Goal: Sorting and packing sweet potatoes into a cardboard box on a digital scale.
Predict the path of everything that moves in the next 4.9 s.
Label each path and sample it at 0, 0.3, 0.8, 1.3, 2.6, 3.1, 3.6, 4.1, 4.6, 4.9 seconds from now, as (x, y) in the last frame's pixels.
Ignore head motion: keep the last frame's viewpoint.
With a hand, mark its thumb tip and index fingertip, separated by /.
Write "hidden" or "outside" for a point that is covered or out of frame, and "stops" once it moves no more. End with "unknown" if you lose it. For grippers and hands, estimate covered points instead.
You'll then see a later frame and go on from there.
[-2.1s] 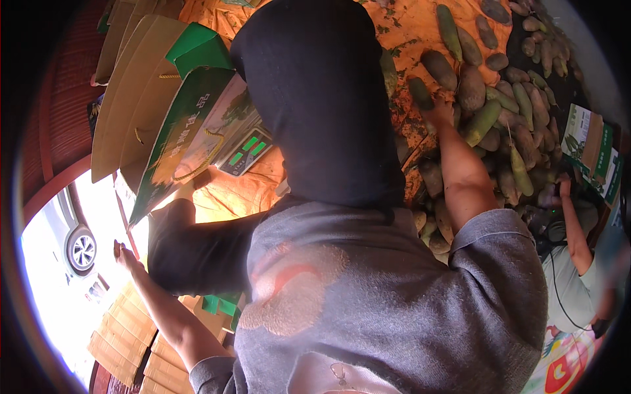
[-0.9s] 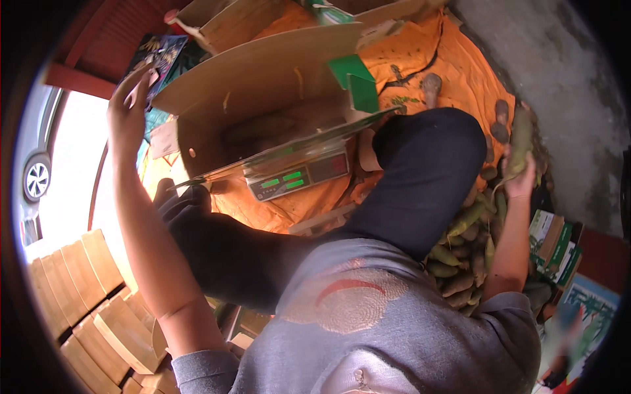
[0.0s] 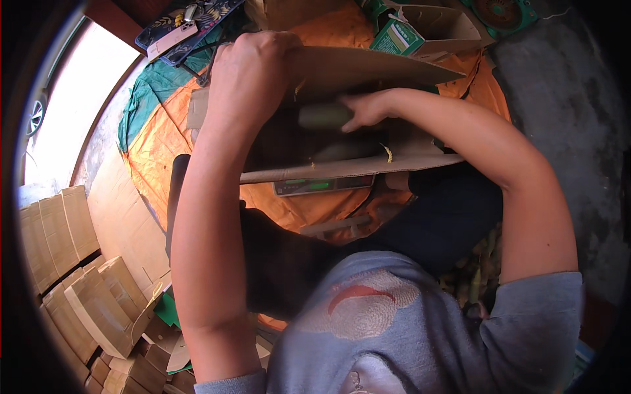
large green printed cardboard box with flaps: (325, 116) (340, 119) (344, 118) (344, 118) (338, 112) (325, 127) (333, 129) (334, 109) stops
green sweet potato with thin root: (325, 117) (351, 149) stops
plump brown sweet potato: hidden hidden hidden hidden (550, 135) (335, 141) (367, 135) (378, 133) stops
left hand: (291, 52)/(291, 43) (288, 56)/(291, 47) (183, 32)/(188, 27) (117, 134)/(116, 122) (276, 54)/(275, 37) (276, 71)/(271, 67) (277, 69)/(274, 64) (218, 49)/(221, 29) (134, 86)/(137, 77) (111, 138)/(112, 127)
right hand: (344, 133)/(336, 106) (376, 115)/(357, 89) (488, 185)/(482, 176) (412, 229)/(416, 212) (542, 159)/(552, 133) (366, 154)/(360, 121) (377, 138)/(379, 121) (547, 150)/(540, 143) (427, 257)/(435, 252) (451, 245)/(454, 260)

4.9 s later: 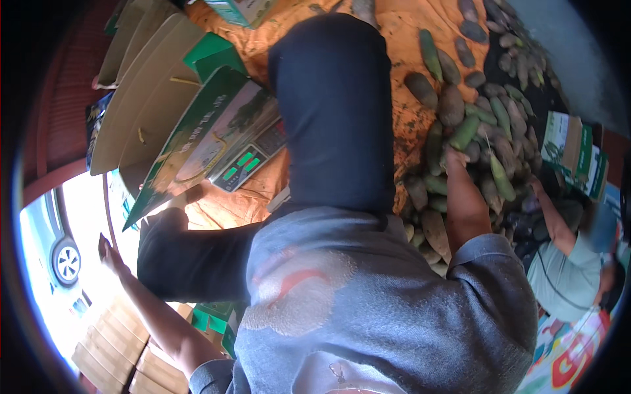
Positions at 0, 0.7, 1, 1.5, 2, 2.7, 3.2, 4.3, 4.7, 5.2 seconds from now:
thick light green sweet potato: (463, 133) (462, 135) (483, 97) outside (192, 129) (204, 127) stops
long green sweet potato: (434, 147) hidden hidden hidden hidden hidden hidden (446, 147) (458, 135) hidden
left hand: (106, 230)/(104, 223) (101, 223)/(98, 217) (85, 191)/(83, 181) (102, 155)/(98, 146) (107, 157)/(106, 149) (87, 169)/(83, 162) (79, 198)/(81, 192) (104, 211)/(99, 208) (96, 206)/(90, 201) (92, 155)/(94, 147)
right hand: (453, 143)/(468, 159) (469, 126)/(464, 132) (484, 93)/(477, 93) (223, 19)/outside (188, 132)/(176, 111) (452, 74)/(449, 59) (426, 157)/(421, 148) (436, 162)/(451, 160) (460, 131)/(456, 132) outside

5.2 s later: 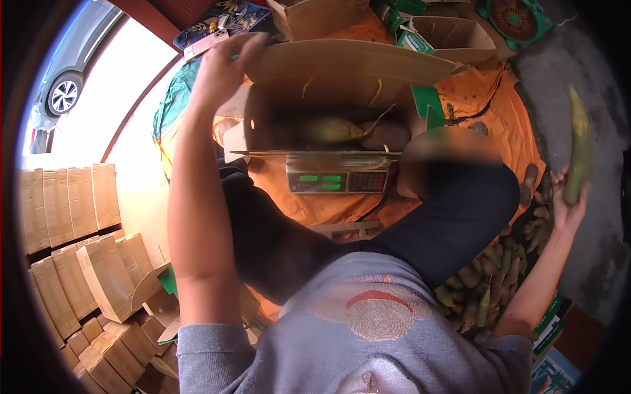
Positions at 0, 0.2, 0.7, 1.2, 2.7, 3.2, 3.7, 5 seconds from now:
large green printed cardboard box with flaps: (335, 103) (331, 107) (339, 122) (329, 123) (329, 114) (329, 114) (329, 114) (334, 109)
long green sweet potato: (578, 146) (524, 66) (327, 138) (316, 151) stops
tapered green sweet potato: hidden hidden hidden hidden (436, 285) (434, 287) (470, 265) (358, 110)
left hand: (261, 41)/(259, 36) (269, 56)/(267, 45) (262, 65)/(268, 59) (264, 48)/(256, 37) (165, 100)/(166, 95) (158, 112)/(158, 107) (161, 71)/(166, 59) (253, 69)/(260, 46)
right hand: (581, 180)/(569, 160) (553, 135)/(537, 102) (356, 142)/(348, 107) (553, 126)/(548, 116) (444, 290)/(452, 282) (438, 300)/(450, 284) (463, 275)/(481, 271) (464, 76)/(463, 52)

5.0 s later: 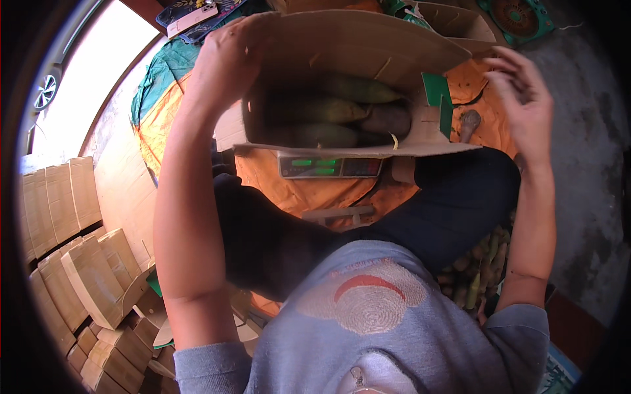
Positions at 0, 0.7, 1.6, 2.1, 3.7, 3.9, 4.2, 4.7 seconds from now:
large green printed cardboard box with flaps: (340, 89) (344, 104) (344, 104) (342, 96) (118, 272) (124, 248) stops
left hand: (262, 37)/(273, 12) (198, 28)/(200, 33) (164, 38)/(179, 54) (279, 17)/outside (86, 250)/(87, 246) (84, 255)/(78, 241) (66, 186)/(58, 175) outside
right hand: (497, 75)/(497, 50) (540, 118)/(539, 111) (532, 105)/(530, 97) (451, 148)/(452, 134) (140, 269)/(144, 267) (120, 231)/(113, 230) (326, 48)/(313, 35) (488, 68)/(486, 56)

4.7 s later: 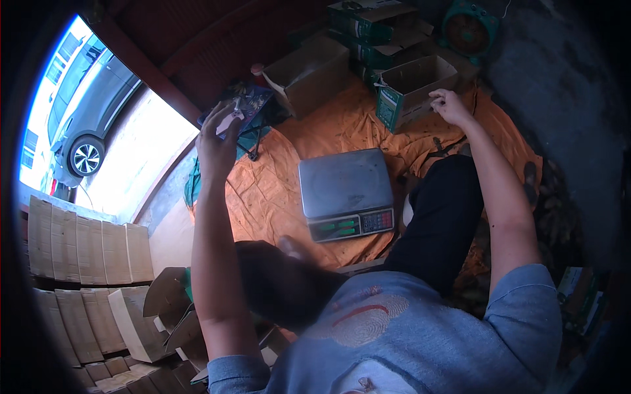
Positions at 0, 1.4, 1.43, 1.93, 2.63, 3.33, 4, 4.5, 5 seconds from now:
green and white cardboard box: (414, 91) (406, 106) (401, 105) (352, 156) (347, 164) (342, 173) (330, 179) stops
round brownish sweet potato: hidden hidden hidden hidden hidden hidden hidden (453, 333) (439, 295)
left hand: (234, 121)/(230, 107) (296, 115)/(296, 104) (296, 116)/(296, 104) (281, 152)/(270, 136) (271, 175)/(274, 168) (253, 167)/(253, 156) (226, 149)/(223, 141) (221, 160)/(220, 156) (238, 141)/(239, 135)
right hand: (430, 105)/(427, 96) (407, 103)/(403, 98) (399, 107)/(393, 101) (293, 189)/(293, 185) (388, 182)/(385, 180) (391, 170)/(389, 151) (496, 272)/(498, 262) (448, 339)/(468, 331) (449, 342)/(466, 330)

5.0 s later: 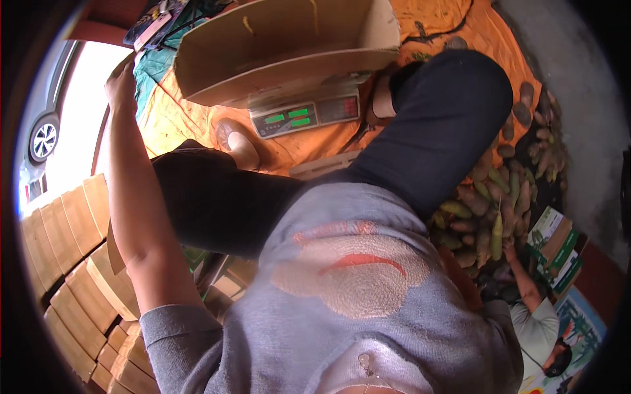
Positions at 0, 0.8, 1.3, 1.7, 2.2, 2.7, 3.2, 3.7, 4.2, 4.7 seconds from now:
green and white cardboard box: (286, 51) (299, 46) (307, 39) (307, 42) (308, 37) (304, 39) (301, 38) (300, 39) (311, 40) (303, 54)
round brownish sweet potato: (420, 211) outside (271, 72) hidden hidden hidden hidden hidden hidden hidden
greenish brown sweet potato: hidden hidden hidden hidden hidden hidden hidden hidden (532, 134) outside
left hand: (152, 27)/(155, 21) (272, 76)/(278, 64) (287, 76)/(285, 73) (281, 69)/(281, 67) (273, 50)/(278, 45) (289, 50)/(291, 38) (289, 49)/(290, 43) (285, 47)/(288, 40) (301, 51)/(303, 37) (297, 98)/(290, 85)
right hand: (424, 260)/(442, 250) (344, 15)/outside (277, 86)/(283, 70) (252, 44)/(244, 32) (518, 125)/(521, 108) (427, 228)/(432, 209) (417, 239)/(421, 220) (427, 238)/(429, 220) (540, 153)/(536, 150) outside

